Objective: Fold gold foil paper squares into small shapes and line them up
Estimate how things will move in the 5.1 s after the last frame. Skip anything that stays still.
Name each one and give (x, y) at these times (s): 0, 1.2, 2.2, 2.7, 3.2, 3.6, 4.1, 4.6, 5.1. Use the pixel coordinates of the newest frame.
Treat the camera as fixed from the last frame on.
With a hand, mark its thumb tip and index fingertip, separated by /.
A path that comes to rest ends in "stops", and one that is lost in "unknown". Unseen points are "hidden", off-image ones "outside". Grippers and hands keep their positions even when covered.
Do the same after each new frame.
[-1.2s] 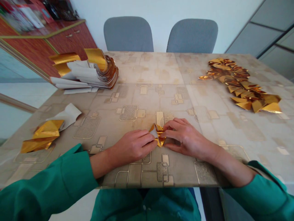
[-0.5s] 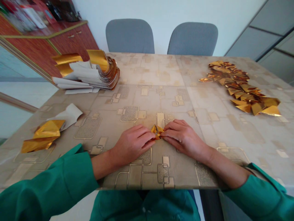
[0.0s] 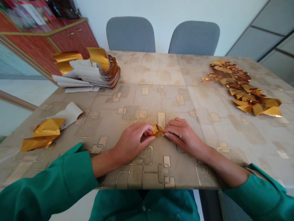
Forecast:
left hand: (154, 135)/(153, 134) (156, 142)/(152, 141) (156, 138)/(157, 136) (156, 135)/(155, 133) (154, 136)/(153, 136) (154, 136)/(155, 136) (153, 130)/(155, 131) (151, 129)/(152, 127) (155, 133)/(157, 131)
right hand: (164, 134)/(163, 136) (165, 140)/(166, 141) (162, 139)/(159, 137) (160, 135)/(159, 131) (164, 137)/(161, 137) (165, 134)/(162, 132) (165, 129)/(163, 129) (163, 127)/(160, 124) (165, 128)/(163, 125)

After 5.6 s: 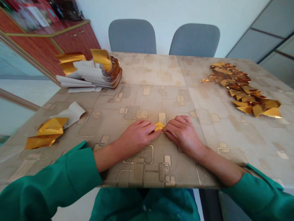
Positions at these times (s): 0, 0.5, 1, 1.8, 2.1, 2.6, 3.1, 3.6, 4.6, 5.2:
small folded gold foil paper: (159, 127) (160, 127) (159, 129) (159, 128) (161, 129) (159, 129) (159, 129) (159, 128) (160, 128) (162, 109)
left hand: (156, 135)/(161, 131) (152, 137)/(156, 133) (154, 135)/(154, 133) (146, 139)/(153, 134) (156, 138)/(156, 133) (150, 138)/(160, 133) (147, 142)/(156, 134) (146, 142)/(152, 134) (152, 129)/(156, 128) (163, 120)/(161, 120)
right hand: (164, 129)/(167, 133) (167, 131)/(169, 135) (161, 133)/(160, 127) (167, 131)/(166, 130) (167, 130)/(162, 124) (167, 132)/(163, 129) (167, 138)/(167, 138) (164, 138)/(162, 135) (164, 134)/(165, 133) (169, 118)/(165, 118)

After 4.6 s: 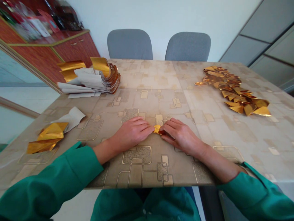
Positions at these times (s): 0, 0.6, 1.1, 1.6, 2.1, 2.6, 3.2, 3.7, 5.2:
small folded gold foil paper: (158, 129) (158, 111) (153, 113) (155, 115) (155, 117) (157, 118) (156, 116) (156, 115) hidden
left hand: (149, 130)/(154, 130) (159, 121)/(158, 121) (159, 118)/(154, 120) (160, 119)/(155, 115) (159, 120)/(155, 115) (157, 123)/(154, 116) (156, 120)/(157, 113) (158, 118)/(158, 111) (159, 124)/(165, 121)
right hand: (161, 135)/(162, 134) (165, 119)/(162, 119) (158, 122)/(156, 119) (161, 120)/(158, 115) (163, 120)/(159, 116) (164, 119)/(163, 119) stops

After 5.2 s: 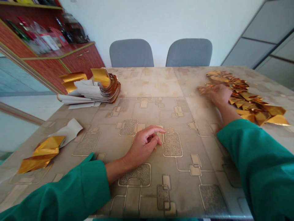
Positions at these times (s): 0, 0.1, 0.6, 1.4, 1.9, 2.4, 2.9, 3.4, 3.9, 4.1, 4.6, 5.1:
small folded gold foil paper: hidden (204, 90) (200, 90) (198, 91) (164, 126) (160, 130) (163, 130) (164, 134) (162, 136) stops
left hand: (159, 137)/(166, 134) (159, 137)/(166, 134) (159, 137)/(166, 134) (159, 137)/(165, 133) (161, 134)/(155, 125) (159, 138)/(159, 135) (159, 134)/(156, 129) (162, 139)/(164, 134) (160, 144)/(163, 144) (156, 146)/(163, 144) (158, 142)/(156, 143) (158, 141)/(158, 141)

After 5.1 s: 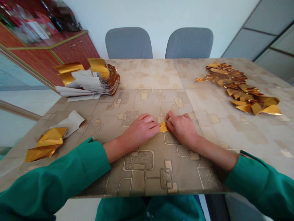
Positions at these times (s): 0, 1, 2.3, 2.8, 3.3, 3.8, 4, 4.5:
small folded gold foil paper: (164, 127) (165, 127) (165, 127) (165, 126) (164, 123) (163, 123) (163, 123) (162, 120)
left hand: (159, 131)/(159, 131) (161, 130)/(163, 128) (162, 127)/(166, 127) (160, 127)/(166, 126) (160, 125)/(165, 122) (161, 126)/(163, 123) (161, 127)/(164, 119) (159, 124)/(163, 116)
right hand: (168, 120)/(168, 119) (170, 127)/(166, 125) (167, 124)/(167, 129) (173, 124)/(169, 129) (169, 123)/(166, 125) (168, 126)/(164, 125) (168, 126)/(164, 123) (166, 124)/(165, 121)

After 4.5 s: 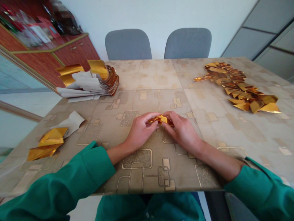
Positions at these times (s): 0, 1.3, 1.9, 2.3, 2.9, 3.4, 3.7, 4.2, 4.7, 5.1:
small folded gold foil paper: (161, 119) (161, 119) (161, 115) (198, 92) (202, 82) (199, 81) stops
right hand: (164, 123)/(163, 120) (167, 121)/(164, 118) (172, 115)/(170, 115) (205, 93)/(203, 92) (207, 82)/(207, 83) (206, 80)/(206, 81) (207, 81)/(206, 81) (206, 81)/(205, 81) (207, 80)/(204, 81) (209, 82)/(206, 79)

